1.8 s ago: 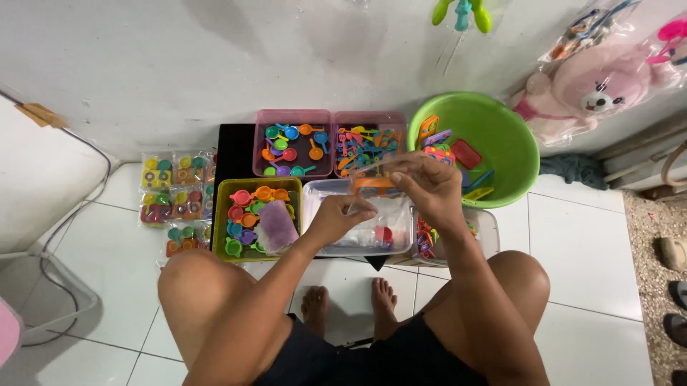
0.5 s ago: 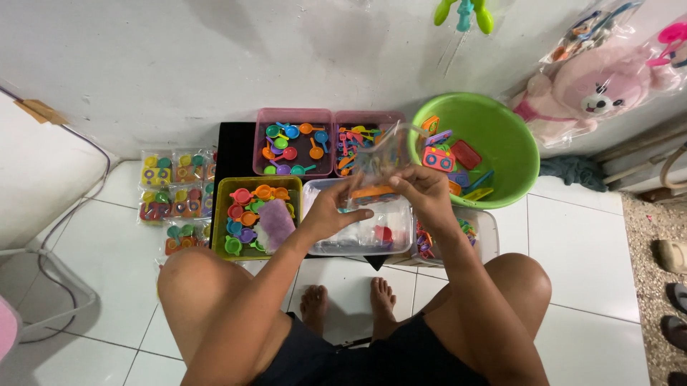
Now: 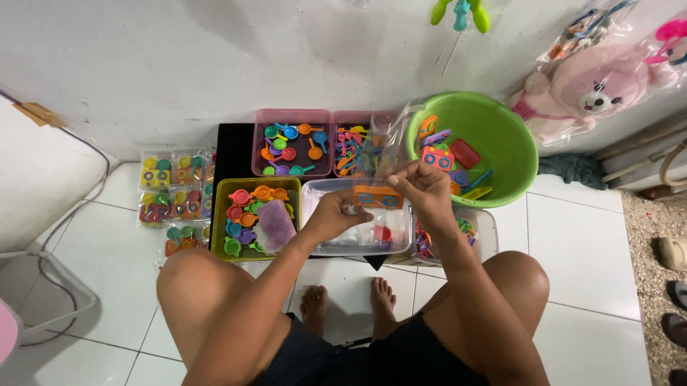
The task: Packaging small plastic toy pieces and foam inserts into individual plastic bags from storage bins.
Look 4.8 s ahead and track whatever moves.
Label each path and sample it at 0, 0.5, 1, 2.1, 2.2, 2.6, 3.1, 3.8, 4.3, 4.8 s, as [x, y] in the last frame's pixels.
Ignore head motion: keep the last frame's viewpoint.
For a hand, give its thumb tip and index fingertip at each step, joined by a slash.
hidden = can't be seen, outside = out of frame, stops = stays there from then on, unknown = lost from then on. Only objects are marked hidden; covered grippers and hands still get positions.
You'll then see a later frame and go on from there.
clear plastic bag: [383, 159] [382, 162] [374, 158] [328, 138] [328, 139] [331, 142] [323, 160] stops
orange toy stove: [378, 197] [380, 205] [374, 199] [355, 183] [355, 182] [356, 185] [354, 204] [333, 204] stops
left hand: [369, 220]/[368, 205] [375, 215]/[371, 192] [360, 197]/[365, 189] [337, 174]/[339, 171] [337, 174]/[341, 172] [338, 178]/[339, 179] [328, 171]/[331, 154] [322, 174]/[331, 166] stops
right hand: [390, 181]/[397, 180] [389, 173]/[391, 180] [390, 180]/[391, 162] [384, 190]/[384, 187] [384, 189]/[383, 189] [382, 193]/[384, 176] [376, 208]/[377, 197] [382, 225]/[378, 220] [384, 229]/[387, 224] [386, 236]/[387, 233]

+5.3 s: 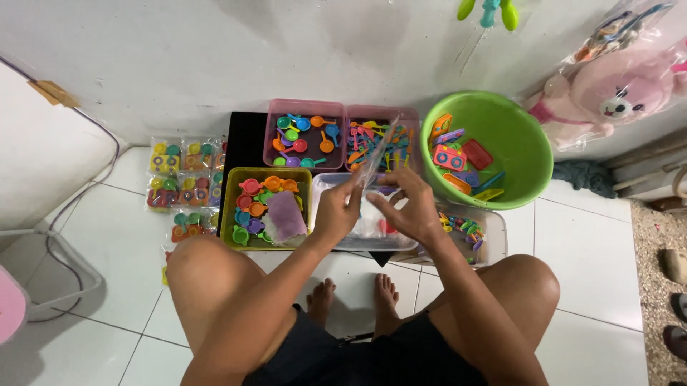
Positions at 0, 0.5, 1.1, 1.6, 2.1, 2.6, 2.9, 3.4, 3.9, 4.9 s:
clear plastic bag: [375, 161] [370, 176] [365, 151] [371, 133] [378, 142] [373, 145] [369, 140] [378, 142] [384, 157] [353, 113]
orange toy stove: hidden hidden [341, 186] [347, 171] [360, 178] [361, 179] [361, 173] [375, 173] [376, 198] [365, 175]
pair of small purple toy cups: hidden hidden [423, 144] [427, 99] [405, 112] [382, 126] [381, 122] [397, 120] [382, 120] [353, 121]
left hand: [360, 188]/[365, 166] [373, 195]/[342, 143] [350, 144]/[349, 137] [360, 118]/[358, 109] [370, 129]/[372, 119] [364, 129]/[366, 121] [358, 125]/[359, 117] [380, 179]/[384, 150] [379, 182]/[384, 170] [364, 136]/[361, 142]
right hand: [371, 196]/[380, 180] [384, 200]/[383, 194] [431, 144]/[435, 132] [436, 94]/[445, 82] [396, 108]/[405, 104] [389, 127]/[399, 108] [383, 149]/[390, 104] [396, 143]/[403, 133] [402, 128]/[403, 112] [362, 176]/[358, 165]

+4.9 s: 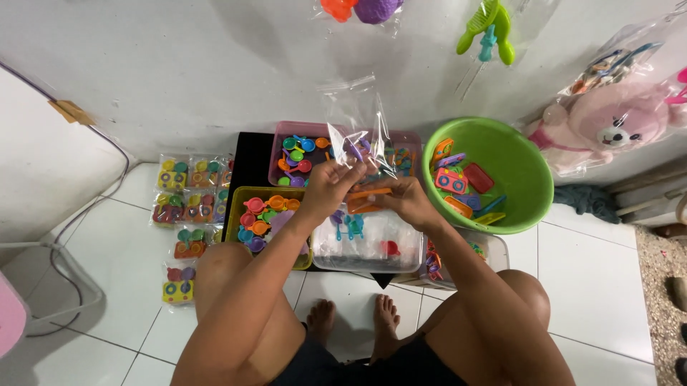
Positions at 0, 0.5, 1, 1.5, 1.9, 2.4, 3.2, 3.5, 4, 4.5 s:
clear plastic bag: [359, 142] [358, 151] [370, 147] [383, 133] [373, 140] [366, 140] [390, 132] [394, 133] [395, 140] [394, 141]
orange toy stove: [368, 199] [365, 204] [367, 201] [375, 194] [373, 196] [372, 196] [378, 192] stops
pair of small purple toy cups: [359, 149] [362, 165] [365, 168] [378, 165] [372, 176] [373, 180] [381, 173] [383, 179] [386, 187] [385, 192]
left hand: [368, 164]/[365, 169] [362, 150]/[370, 143] [353, 147]/[372, 143] [377, 186]/[375, 146] [365, 164]/[370, 164] [369, 176]/[367, 169] [366, 188]/[371, 175] [369, 192]/[371, 180] [371, 187]/[375, 179] [375, 189]/[374, 181]
right hand: [365, 201]/[362, 190] [361, 205]/[357, 192] [364, 200]/[360, 188] [379, 194]/[377, 180] [376, 197]/[374, 184] [376, 199]/[373, 186] [394, 164]/[387, 172] [394, 169]/[394, 173] [392, 170]/[397, 171] [394, 173]/[400, 171]

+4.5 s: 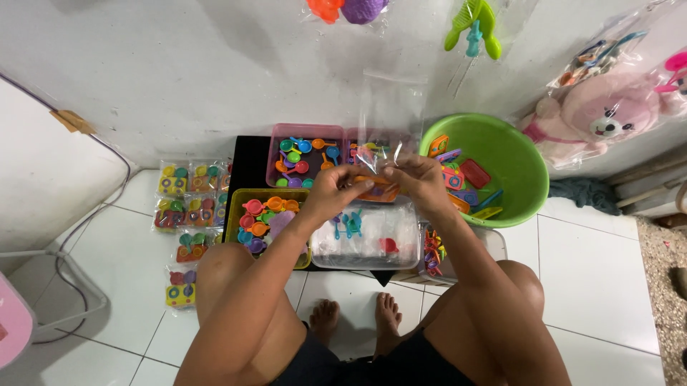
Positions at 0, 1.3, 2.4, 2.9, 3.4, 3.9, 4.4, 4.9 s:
clear plastic bag: [388, 136] [340, 158] [369, 175] [377, 181] [374, 175] [378, 179] stops
orange toy stove: [376, 188] [336, 200] [348, 207] [362, 212] [369, 215] [377, 211] stops
pair of small purple toy cups: [381, 188] hidden hidden hidden [372, 216] [377, 213] [380, 211] [381, 208]
purple toy plates: hidden hidden [406, 151] [388, 165] [376, 164] [383, 166] [383, 183] [380, 187]
left hand: [370, 184]/[369, 176] [328, 153]/[335, 148] [356, 177]/[363, 174] [372, 185]/[380, 180] [358, 175]/[363, 168] [374, 203]/[372, 171] [377, 202]/[383, 182] [369, 197]/[375, 188]
right hand: [389, 168]/[395, 166] [335, 227]/[328, 219] [417, 153]/[413, 142] [398, 164]/[392, 156] [394, 158]/[411, 114] [396, 158]/[394, 153] [395, 157]/[392, 153] [389, 172]/[388, 157]

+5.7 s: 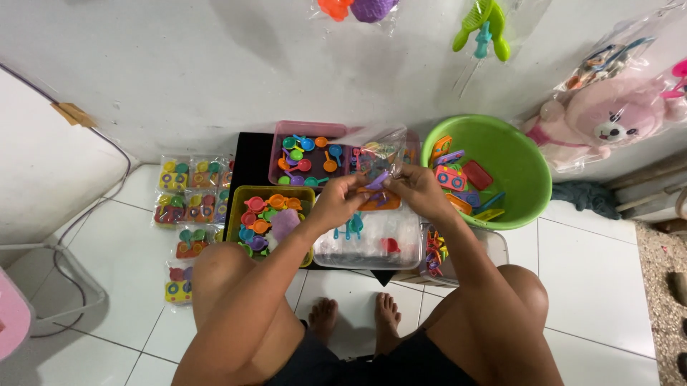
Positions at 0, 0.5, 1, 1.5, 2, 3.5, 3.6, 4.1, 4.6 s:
purple toy plates: [378, 180] [377, 178] [375, 176] [376, 175] [379, 178] [374, 187] [374, 185] [373, 194] [375, 202]
left hand: [369, 196]/[376, 182] [367, 192]/[374, 182] [365, 188]/[367, 184] [364, 180]/[369, 177] [363, 179]/[372, 176] [377, 193]/[378, 173] stops
right hand: [384, 183]/[384, 183] [376, 189]/[382, 188] [385, 175]/[387, 180] [386, 175]/[386, 178] [380, 185]/[384, 180] [382, 188]/[391, 175] [387, 181]/[392, 173] stops

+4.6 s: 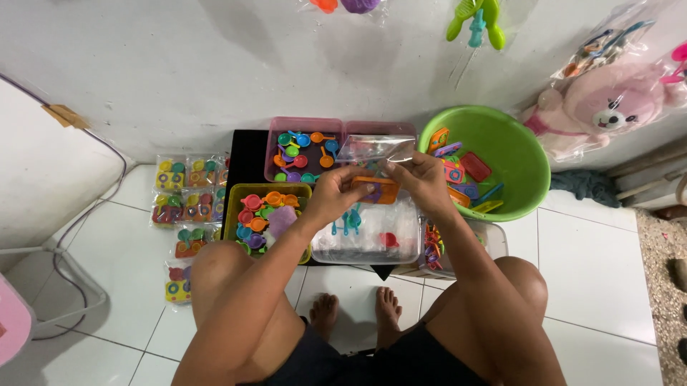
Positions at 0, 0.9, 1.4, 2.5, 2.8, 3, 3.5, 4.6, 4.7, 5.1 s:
clear plastic bag: [376, 164] [348, 171] [339, 169] [345, 168] [353, 196] [359, 199] [363, 198] [362, 199] [363, 198] [367, 184]
orange toy stove: [376, 190] [346, 201] [334, 202] [334, 191] [342, 222] [348, 223] [353, 223] [353, 223] [354, 222] [359, 212]
purple toy plates: [371, 194] [346, 201] [329, 206] [336, 221] [338, 225] [343, 226] hidden hidden hidden hidden
teal toy utensil set: [348, 221] [348, 221] [340, 216] [368, 202] [386, 162] [387, 163] [385, 172] [370, 189] [371, 186] [365, 175]
left hand: [372, 189]/[373, 176] [340, 155]/[351, 148] [333, 151]/[339, 139] [336, 159]/[345, 147] [355, 167]/[369, 165] [367, 172]/[383, 176] [355, 168]/[377, 185] [355, 166]/[373, 168] [355, 163]/[380, 164] [336, 151]/[359, 151]
right hand: [389, 167]/[391, 160] [369, 205]/[374, 192] [341, 231]/[341, 232] [389, 195]/[382, 192] [417, 160]/[411, 156] [408, 159]/[404, 154] [402, 166]/[393, 165] [381, 177]/[374, 170] [385, 167]/[387, 148] [371, 220]/[372, 205]

